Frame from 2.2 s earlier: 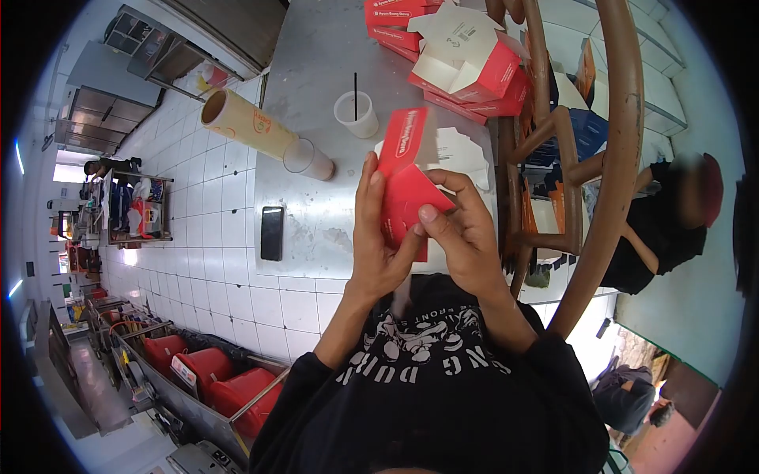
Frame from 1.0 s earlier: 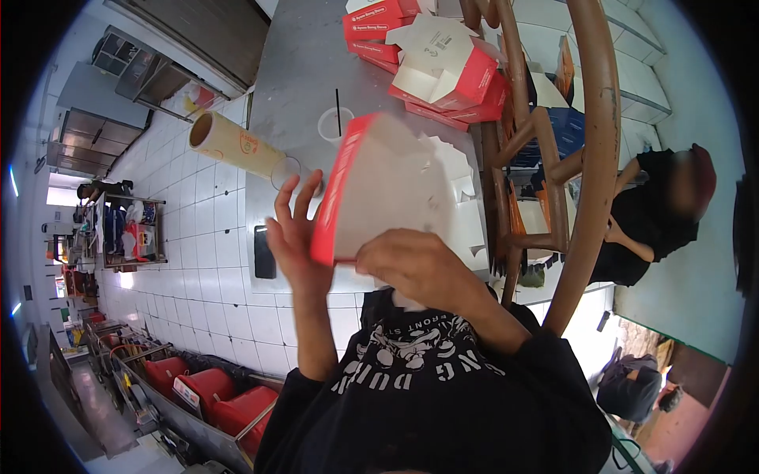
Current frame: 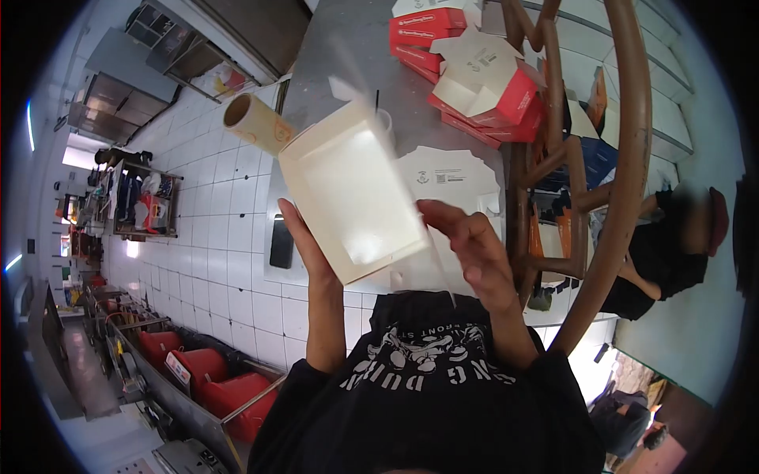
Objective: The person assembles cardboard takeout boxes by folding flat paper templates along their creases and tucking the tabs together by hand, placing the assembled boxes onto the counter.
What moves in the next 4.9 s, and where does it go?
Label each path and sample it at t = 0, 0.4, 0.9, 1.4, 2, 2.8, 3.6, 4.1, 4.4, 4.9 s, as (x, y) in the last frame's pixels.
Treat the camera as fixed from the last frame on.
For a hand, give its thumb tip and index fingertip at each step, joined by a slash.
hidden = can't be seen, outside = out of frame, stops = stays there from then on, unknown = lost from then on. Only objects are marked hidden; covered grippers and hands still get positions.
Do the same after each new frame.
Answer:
red and white cardboard takeout box: (362, 190) (363, 187) (379, 192) (417, 159) (436, 155) (397, 174) (406, 142) (467, 215) (464, 201) (462, 213)
left hand: (284, 200)/(321, 172) (307, 193)/(308, 169) (287, 184)/(312, 165) (292, 190)/(303, 163) (416, 225)/(354, 180) (289, 177)/(308, 150) (306, 193)/(301, 162) (447, 281)/(433, 244) (436, 247)/(424, 201) (436, 227)/(426, 192)
right hand: (457, 274)/(454, 253) (431, 260)/(424, 260) (425, 270)/(408, 259) (444, 233)/(448, 215) (440, 216)/(473, 191) (440, 260)/(432, 252) (445, 221)/(439, 189) (529, 192)/(480, 177) (470, 227)/(457, 204) (450, 234)/(444, 211)

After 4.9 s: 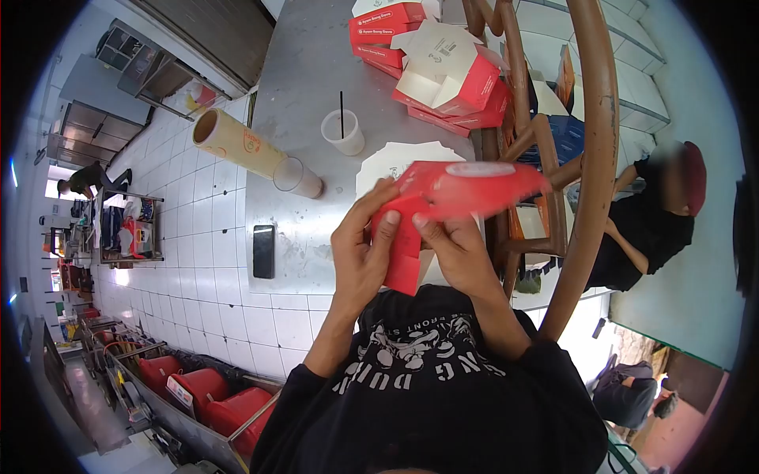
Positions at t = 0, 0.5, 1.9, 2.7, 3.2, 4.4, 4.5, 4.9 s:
red and white cardboard takeout box: (427, 201) (429, 197) (421, 192) (389, 209) (331, 193) (431, 60) stops
red and white cardboard takeout box: (397, 164) (397, 164) (397, 164) (397, 164) (397, 164) (414, 210) stops
left hand: (402, 218)/(388, 185) (389, 234)/(377, 178) (397, 221)/(356, 180) (308, 202)/(314, 178) (288, 210)/(291, 193) (361, 237)/(355, 230) (372, 246)/(356, 233) (397, 251)/(380, 230)
right hand: (417, 224)/(409, 202) (425, 211)/(422, 190) (405, 228)/(392, 215) (443, 212)/(449, 185) (379, 240)/(397, 192) (452, 170)/(457, 158) (456, 207)/(468, 191) (465, 235)/(476, 217)

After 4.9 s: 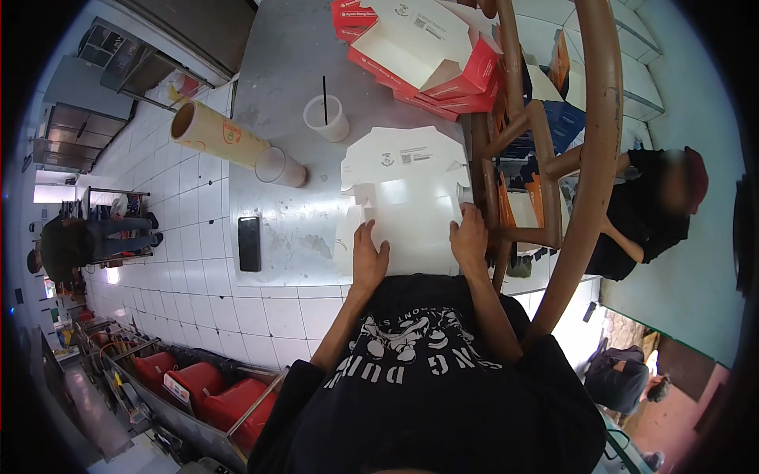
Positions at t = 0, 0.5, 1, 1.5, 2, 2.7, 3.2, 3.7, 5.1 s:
red and white cardboard takeout box: (407, 204) (402, 178) (372, 161) (361, 187) (306, 171) (249, 185) (252, 172) (251, 167) (369, 194)
left hand: (385, 241)/(367, 220) (330, 223)/(353, 212) (339, 226)/(344, 210) (311, 215)/(336, 204) (277, 215)/(295, 195) (264, 220)/(279, 194) (338, 210)/(313, 188) (320, 209)/(306, 195) (404, 239)/(393, 204)
right hand: (455, 223)/(466, 205) (480, 197)/(477, 184) (449, 199)/(464, 166) (449, 201)/(465, 161) (407, 216)/(410, 190) (376, 231)/(376, 195) (366, 229)/(360, 199) (379, 217)/(385, 195) (408, 247)/(403, 170)

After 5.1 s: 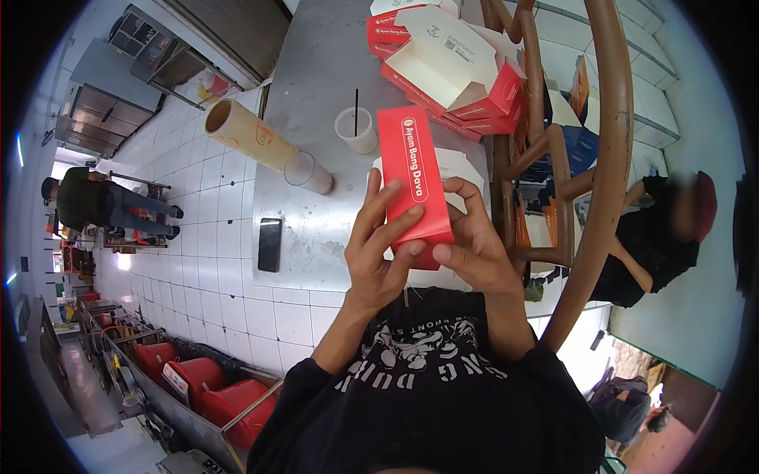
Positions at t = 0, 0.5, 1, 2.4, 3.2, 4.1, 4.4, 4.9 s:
red and white cardboard takeout box: (415, 184) (409, 199) (409, 198) (417, 193) (377, 168) (353, 151) (385, 134) (414, 140)
left hand: (429, 242)/(422, 209) (421, 230)/(374, 172) (382, 220)/(359, 172) (377, 222)/(352, 168) (284, 208)/(303, 185) (279, 197)/(292, 170) (292, 197)/(308, 170) (389, 216)/(333, 174)
right hand: (433, 248)/(432, 179) (426, 217)/(426, 203) (427, 214)/(429, 205) (400, 232)/(407, 223) (499, 176)/(526, 151) (393, 231)/(378, 212) (398, 222)/(400, 197) (420, 209)/(437, 183)

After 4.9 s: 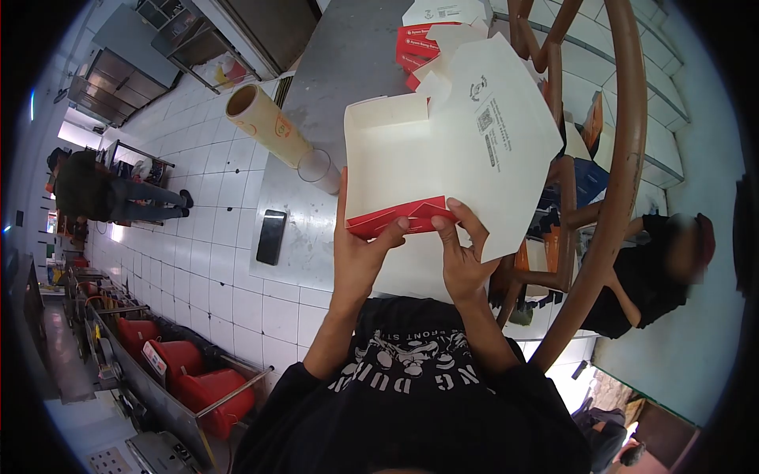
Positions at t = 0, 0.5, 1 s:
red and white cardboard takeout box: (441, 154) (412, 155) (397, 173)
left hand: (409, 224)/(356, 176) (412, 229)/(352, 169) (266, 191)/(293, 153)
right hand: (439, 221)/(458, 198) (418, 225)/(418, 205) (449, 254)/(439, 248)

